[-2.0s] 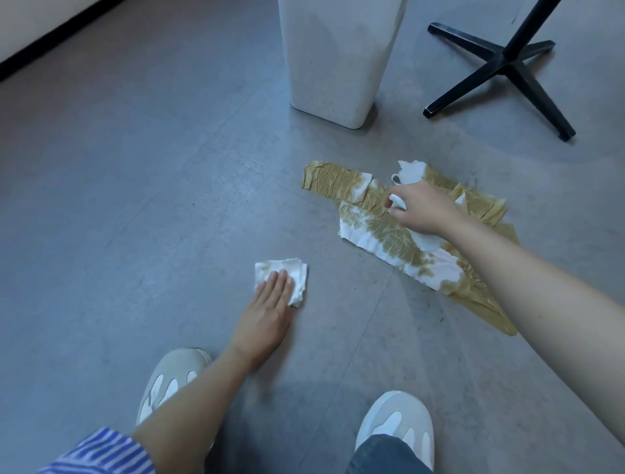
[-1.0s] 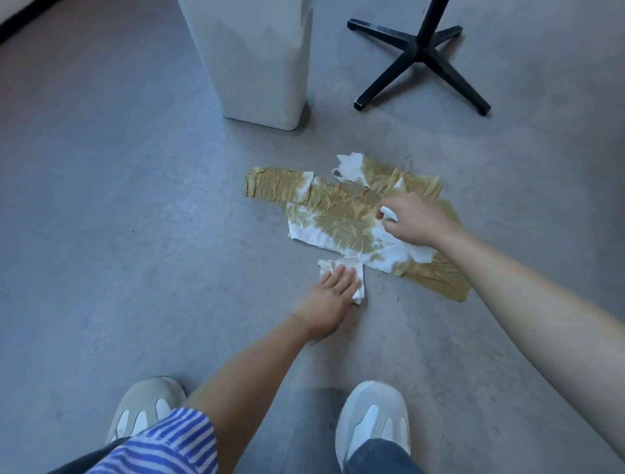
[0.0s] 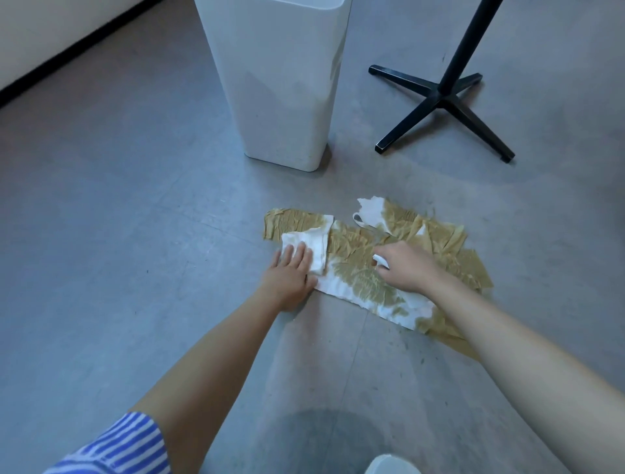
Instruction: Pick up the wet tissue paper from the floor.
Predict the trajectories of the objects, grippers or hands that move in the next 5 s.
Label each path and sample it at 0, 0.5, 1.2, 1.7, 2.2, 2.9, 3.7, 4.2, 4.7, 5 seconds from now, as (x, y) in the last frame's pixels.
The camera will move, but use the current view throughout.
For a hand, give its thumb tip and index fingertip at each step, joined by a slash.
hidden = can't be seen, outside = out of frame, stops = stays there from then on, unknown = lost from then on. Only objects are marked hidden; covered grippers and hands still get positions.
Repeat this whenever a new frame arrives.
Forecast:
small folded white tissue: (306, 248) (306, 243) (276, 207) (284, 217) (289, 225) (311, 162) (350, 238) (340, 230) (345, 238) (330, 238)
narrow brown-soaked tissue piece: (297, 223) (297, 223) (297, 223) (297, 223) (314, 229) (335, 205) (350, 253) (353, 251) (353, 253) (346, 247)
long white tissue paper: (383, 262) (383, 266) (387, 267) (388, 269) (389, 268) (391, 267) (398, 272) (405, 276) (403, 276) (399, 273)
left hand: (313, 273)/(307, 246) (302, 256)/(303, 243) (276, 219)/(277, 213) (273, 224)/(275, 220) (273, 226)/(276, 229) (297, 167)/(302, 164) (342, 233)/(348, 233) (346, 245)/(346, 225) (333, 239)/(336, 238) (319, 240)/(317, 239)
right hand: (383, 262)/(389, 267) (384, 267)/(387, 270) (387, 265)/(386, 268) (387, 267)/(386, 269) (388, 265)/(386, 267) (393, 266)/(390, 267) (398, 270)/(393, 270) (405, 274)/(400, 275) (405, 274)/(399, 275) (401, 271)/(398, 274)

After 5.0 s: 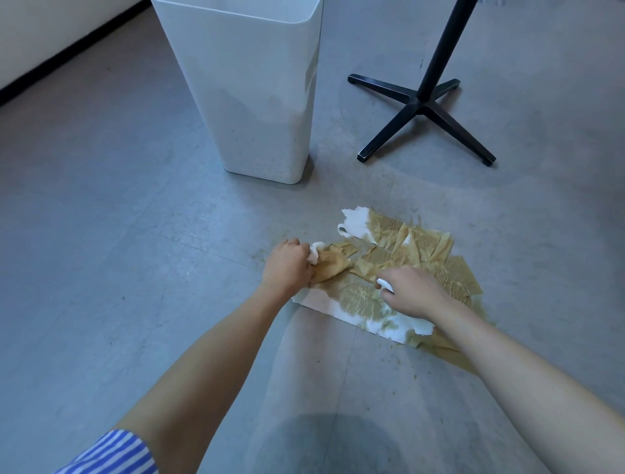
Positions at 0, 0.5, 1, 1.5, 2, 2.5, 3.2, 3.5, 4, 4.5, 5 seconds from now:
small folded white tissue: (314, 252) (278, 239) (286, 237) (273, 243) (269, 256) (272, 244) (275, 227) (294, 253) (268, 224) (252, 227) (259, 242)
narrow brown-soaked tissue piece: (331, 262) (306, 252) (305, 245) (305, 246) (322, 251) (318, 250) (279, 234) (283, 252) (259, 227) (248, 234) (253, 242)
long white tissue paper: (387, 286) (376, 285) (378, 287) (376, 286) (374, 286) (381, 289) (375, 291) (378, 290) (373, 288) (376, 289) (385, 287)
left hand: (303, 256)/(301, 255) (274, 260)/(274, 244) (278, 252)/(282, 242) (300, 263)/(293, 241) (310, 274)/(307, 256) (296, 246)/(301, 246) (279, 254)/(278, 242) (269, 291)/(287, 278) (248, 250)/(266, 229) (264, 268)/(274, 243) (305, 283)/(303, 275)
right hand: (388, 284)/(385, 287) (375, 282)/(378, 286) (378, 285)/(383, 289) (376, 283)/(376, 286) (375, 284)/(373, 285) (383, 287)/(380, 287) (376, 290)/(376, 292) (381, 291)/(381, 294) (376, 289)/(381, 293) (378, 289)/(384, 294) (389, 288)/(384, 286)

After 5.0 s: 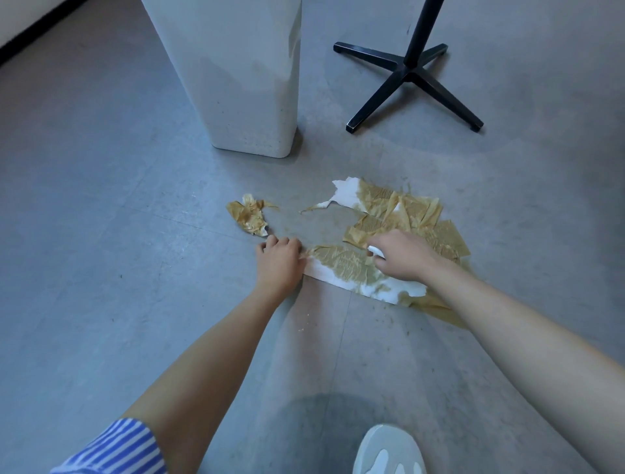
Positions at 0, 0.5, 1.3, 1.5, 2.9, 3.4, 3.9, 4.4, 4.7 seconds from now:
large brown-soaked tissue sheets: (386, 236) (395, 237) (406, 243) (407, 244) (412, 224) (413, 220) (417, 222) stops
long white tissue paper: (378, 252) (411, 256) (484, 323) (485, 324) (480, 326) (484, 329) (484, 332) (481, 329) (488, 332)
left hand: (300, 253)/(297, 246) (349, 231)/(354, 229) (391, 287)/(400, 275) (385, 272)/(393, 271) (395, 247)/(405, 237) (395, 241)/(409, 226) (376, 212)/(379, 211) (360, 185)/(360, 185) (399, 235)/(394, 215)
right hand: (381, 252)/(377, 251) (414, 258)/(412, 261) (459, 281)/(467, 285) (459, 281)/(467, 286) (454, 281)/(448, 278) (454, 284)/(455, 287) (454, 287)/(448, 284) (449, 284)/(448, 284) (455, 288)/(455, 289)

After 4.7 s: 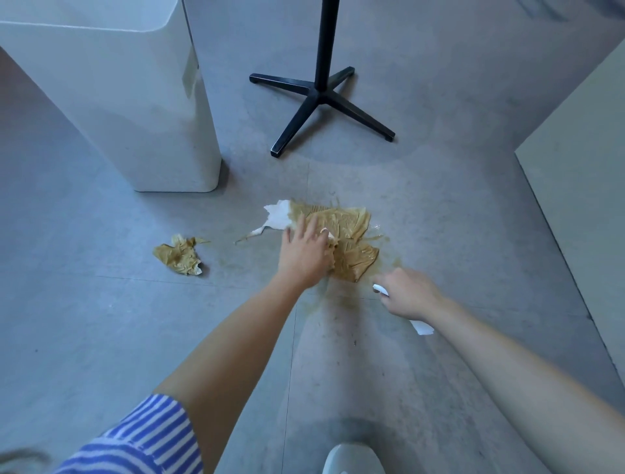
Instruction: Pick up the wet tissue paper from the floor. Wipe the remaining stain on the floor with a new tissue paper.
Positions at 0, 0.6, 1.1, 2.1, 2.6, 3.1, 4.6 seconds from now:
large brown-soaked tissue sheets: (333, 237) (320, 232) (307, 238) stops
long white tissue paper: (420, 325) (359, 263) (311, 258) (295, 283) (293, 297) (294, 300) (294, 312)
left hand: (330, 249)/(324, 230) (325, 247)/(327, 257) (297, 245)/(293, 246) (246, 270)/(234, 264) (289, 311)/(288, 285) (274, 315)/(277, 284) (275, 263)/(263, 267)
right hand: (387, 290)/(387, 291) (366, 220)/(348, 236) (315, 251)/(313, 242) (360, 270)/(348, 270) (299, 324)/(302, 288) (310, 336)/(320, 291) (264, 287)/(275, 288)

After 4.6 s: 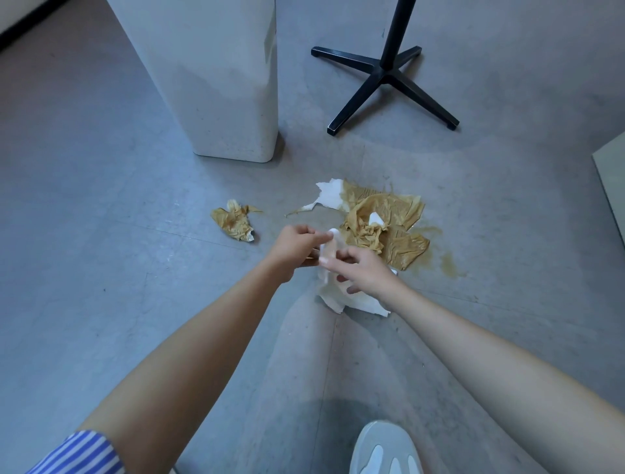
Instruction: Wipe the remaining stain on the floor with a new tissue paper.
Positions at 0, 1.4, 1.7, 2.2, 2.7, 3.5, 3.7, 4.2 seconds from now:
long white tissue paper: (345, 288) (396, 265) (382, 275) stops
left hand: (331, 238)/(320, 241) (275, 262)/(278, 255) (275, 267)/(272, 257) (335, 300)/(333, 268) (309, 295)/(306, 263) (325, 306)/(329, 272) (322, 301)/(320, 267) (311, 295)/(306, 260)
right hand: (321, 259)/(328, 263) (505, 266)/(508, 264) (470, 266)/(487, 254) (352, 295)/(373, 263) (332, 299)/(343, 264) (370, 289)/(380, 265) (394, 280)/(419, 274) (381, 276)/(402, 273)

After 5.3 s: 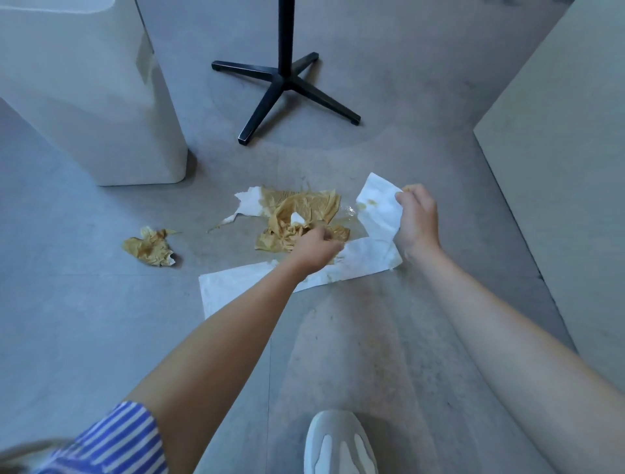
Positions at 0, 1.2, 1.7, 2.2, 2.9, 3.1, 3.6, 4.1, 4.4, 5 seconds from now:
long white tissue paper: (342, 261) (321, 263) (290, 267) (283, 271) (284, 276) (285, 276) (282, 274) (288, 270) (279, 279) (279, 279)
torn white tissue piece: (379, 205) (290, 248) (209, 275) (201, 272) (137, 274) (133, 270) (94, 271) (101, 257) (191, 252) (267, 269)
left hand: (341, 244)/(332, 235) (291, 225)/(279, 226) (205, 267)/(194, 264) (166, 252)/(171, 266) (81, 268)/(87, 280) (71, 264)/(78, 275) (30, 272)/(56, 280) (43, 254)/(66, 252) (174, 220)/(180, 235) (278, 242)/(275, 252)
right hand: (396, 197)/(404, 202) (371, 258)/(360, 251) (314, 282)/(316, 248) (297, 297)/(306, 254) (304, 300)/(310, 256) (305, 301)/(310, 256) (305, 301)/(309, 255) (304, 278)/(310, 253) (290, 256)/(292, 257) (284, 269)/(284, 247)

